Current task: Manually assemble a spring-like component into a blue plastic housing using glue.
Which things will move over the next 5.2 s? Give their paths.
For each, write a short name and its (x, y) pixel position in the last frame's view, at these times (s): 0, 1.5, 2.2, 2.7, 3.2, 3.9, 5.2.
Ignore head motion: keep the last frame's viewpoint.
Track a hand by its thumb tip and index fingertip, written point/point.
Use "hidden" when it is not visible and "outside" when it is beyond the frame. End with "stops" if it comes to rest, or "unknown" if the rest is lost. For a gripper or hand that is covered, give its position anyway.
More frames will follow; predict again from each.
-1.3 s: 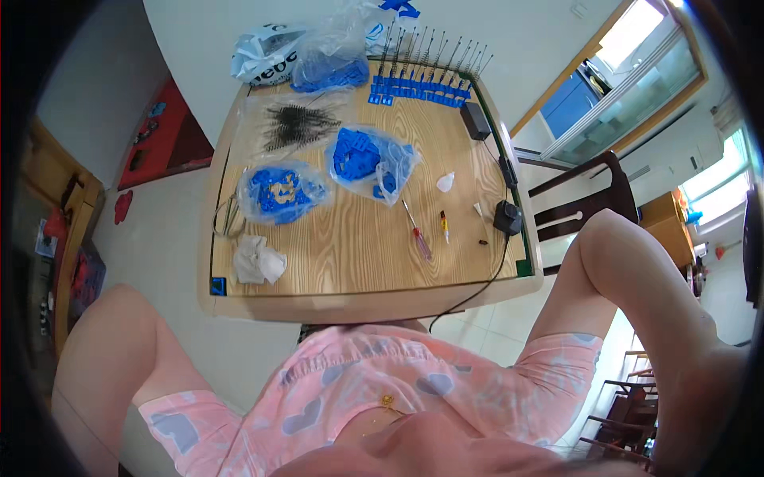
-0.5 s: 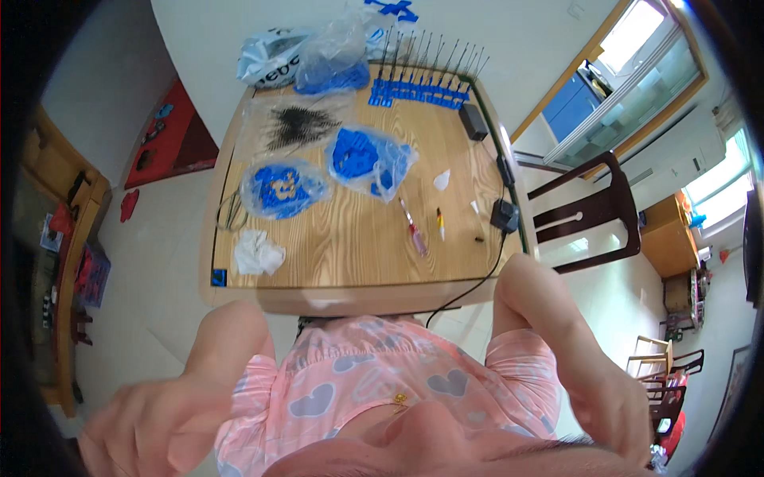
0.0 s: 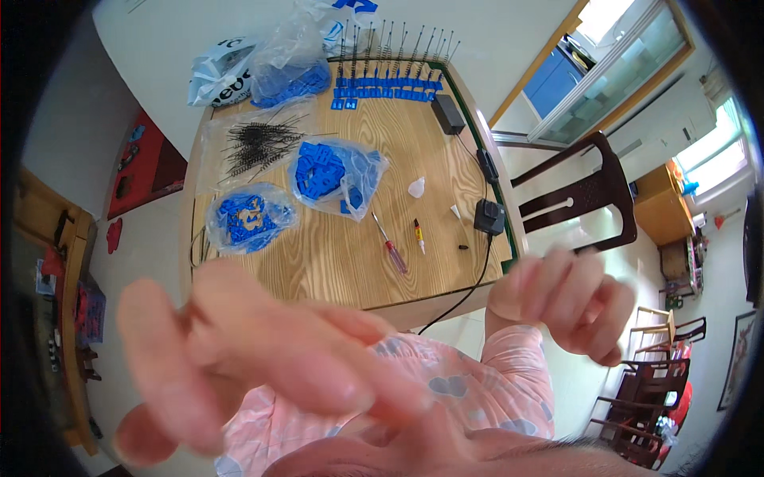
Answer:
blue plastic cover plate with round hole: hidden hidden hidden hidden (338, 207) (328, 251) (343, 247)
left hand: (183, 474)/(170, 398) outside (288, 291)/(288, 286) (334, 216)/(332, 210) (340, 213)/(335, 206) (308, 246)/(309, 239) (305, 235)/(300, 218)
right hand: (598, 385)/(580, 387) (421, 394)/(406, 395) (423, 188)/(430, 174) (423, 183)/(434, 171) (393, 256)/(394, 244) (336, 245)/(334, 240) (353, 246)/(349, 239)

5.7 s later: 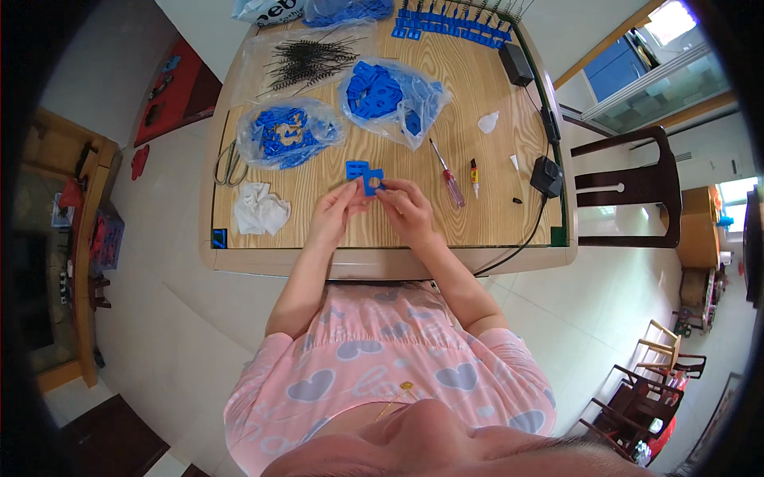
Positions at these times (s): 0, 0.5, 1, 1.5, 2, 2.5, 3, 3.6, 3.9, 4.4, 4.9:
blue plastic cover plate with round hole: (374, 181) (377, 206) (369, 200) (361, 195) (357, 201) (359, 198) (362, 198) (354, 196) (354, 197) (349, 194) (346, 195)
small white glue bottle: (488, 122) (488, 122) (489, 123) (438, 138) (376, 176) (376, 179) (380, 177) (384, 175) (382, 175) (383, 171) (368, 176)
left hand: (355, 188)/(363, 181) (365, 204)/(377, 200) (354, 200)/(376, 193) (341, 193)/(367, 187) (339, 201)/(368, 197) (343, 198)/(370, 194) (345, 196)/(373, 194) (337, 194)/(369, 184) (336, 195)/(367, 186) (333, 195)/(363, 179) (330, 196)/(355, 185)
right hand: (383, 199)/(381, 192) (384, 222)/(389, 190) (489, 129)/(505, 119) (435, 145)/(440, 131) (393, 182)/(386, 166) (393, 181)/(383, 166) unknown

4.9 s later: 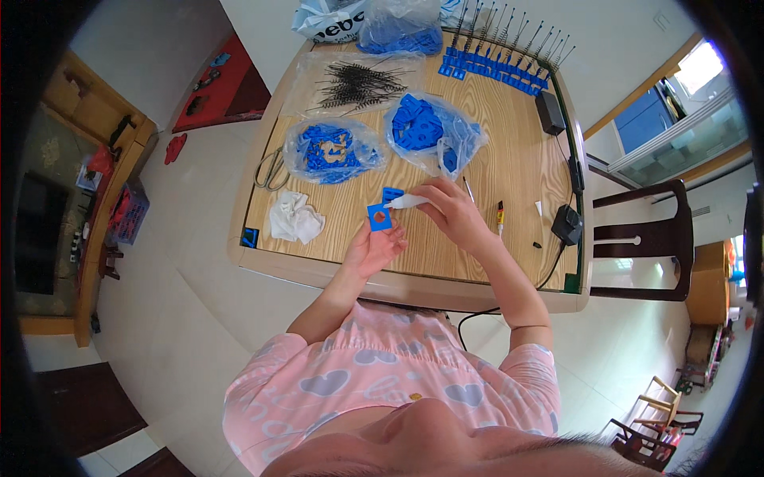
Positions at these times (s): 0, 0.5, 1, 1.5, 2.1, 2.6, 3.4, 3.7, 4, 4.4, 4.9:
blue plastic cover plate with round hole: (380, 217) (378, 213) (376, 203) (377, 202) (376, 202) (375, 203) (372, 205) (374, 205) (374, 206) (374, 204) (383, 206)
small white glue bottle: (407, 202) (416, 195) (400, 221) (400, 220) (410, 217) (431, 206) (432, 211) (400, 225) (396, 226) (497, 178) (517, 177)
left hand: (365, 215)/(390, 209) (363, 213)/(388, 200) (363, 206)/(378, 193) (364, 206)/(378, 194) (362, 206)/(379, 193) (361, 206)/(379, 195) (356, 206)/(376, 203) (358, 208)/(379, 203) (357, 210)/(378, 203) (359, 208)/(380, 204) (365, 207)/(388, 208)
right hand: (423, 207)/(416, 191) (425, 208)/(424, 189) (405, 233)/(409, 216) (407, 232)/(411, 216) (414, 230)/(419, 213) (432, 218)/(440, 203) (427, 225)/(437, 209) (408, 237)/(413, 223) (402, 238)/(407, 223) (489, 187)/(499, 182) (514, 185)/(525, 182)

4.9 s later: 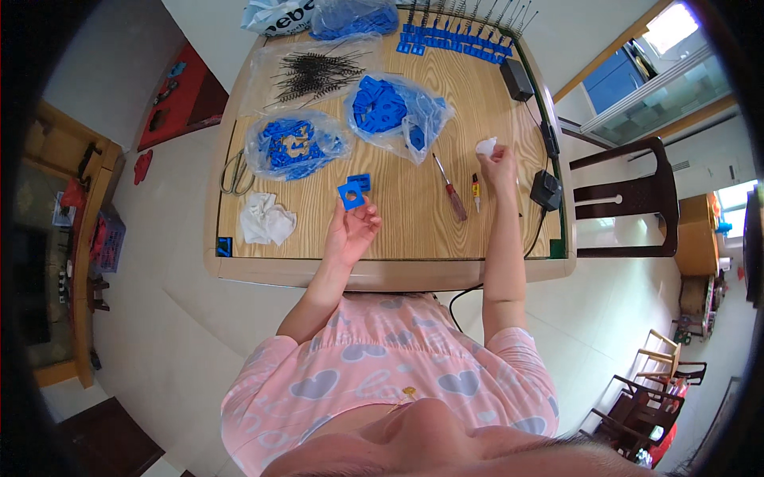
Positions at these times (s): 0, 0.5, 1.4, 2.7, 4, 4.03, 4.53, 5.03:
blue plastic cover plate with round hole: (351, 196) (362, 212) (401, 190) (381, 192) (351, 206) stops
blue slotted plastic housing: (359, 181) (359, 181) (360, 185) (358, 207) (349, 210) stops
left hand: (333, 199)/(357, 197) (343, 213)/(370, 212) (358, 195)/(356, 183) (353, 217)/(354, 198) (352, 217)/(349, 201) stops
right hand: (484, 155)/(495, 151) (384, 201)/(361, 203) (416, 190)/(398, 183) (398, 187)/(386, 178) (359, 217)/(358, 199) stops

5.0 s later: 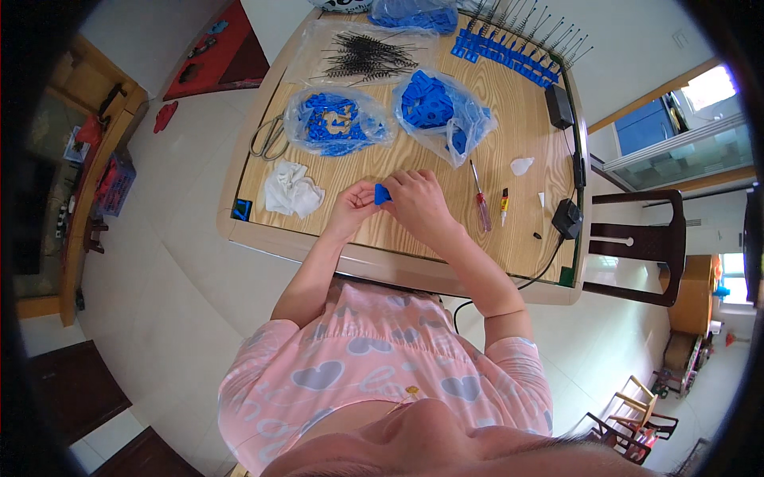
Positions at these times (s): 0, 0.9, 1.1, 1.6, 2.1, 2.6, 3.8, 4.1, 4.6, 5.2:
blue plastic cover plate with round hole: (382, 194) (381, 194) (381, 194) (379, 193) (368, 188) (370, 189) (374, 194) (377, 196) (396, 184) (414, 167)
blue slotted plastic housing: (380, 197) (378, 196) (378, 196) (377, 196) (368, 190) (370, 192) (374, 196) (377, 198) (396, 186) (414, 169)
right hand: (388, 202)/(392, 190) (388, 205)/(387, 187) (388, 205)/(386, 186) (386, 205)/(386, 186) (391, 210)/(397, 160) (383, 202)/(385, 177) (387, 209)/(392, 176) (392, 210)/(395, 185) (402, 202)/(408, 181) (442, 185)/(446, 190)

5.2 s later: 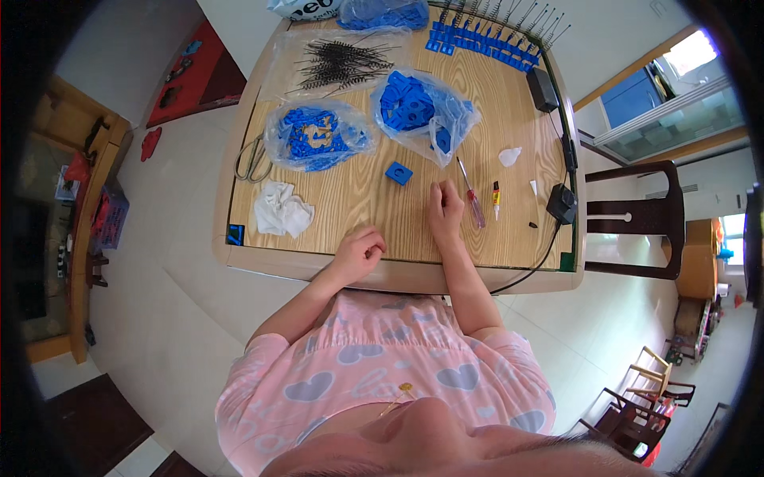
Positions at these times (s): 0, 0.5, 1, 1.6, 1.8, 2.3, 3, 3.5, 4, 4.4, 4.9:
crumpled white tissue: (283, 209) (283, 209) (283, 209) (283, 209) (283, 209) (283, 209) (283, 209) (282, 208) (344, 231) (335, 229) (333, 217)
left hand: (375, 243)/(378, 244) (375, 257)/(379, 261) (346, 314)/(345, 311) (321, 323)/(323, 317) (334, 326)/(338, 319) (338, 319)/(337, 314) (342, 284)/(343, 283) (291, 222)/(286, 211) (340, 240)/(335, 226) (328, 240)/(327, 217) (320, 251)/(331, 236)
right hand: (430, 186)/(435, 191) (438, 194)/(443, 209) (428, 189)/(435, 202) (416, 203)/(419, 209) (413, 295)/(415, 293) (426, 311)/(424, 302) (442, 237)/(449, 240) (415, 236)/(414, 228) (357, 236)/(352, 227) (349, 221)/(350, 211) (340, 208)/(347, 204)

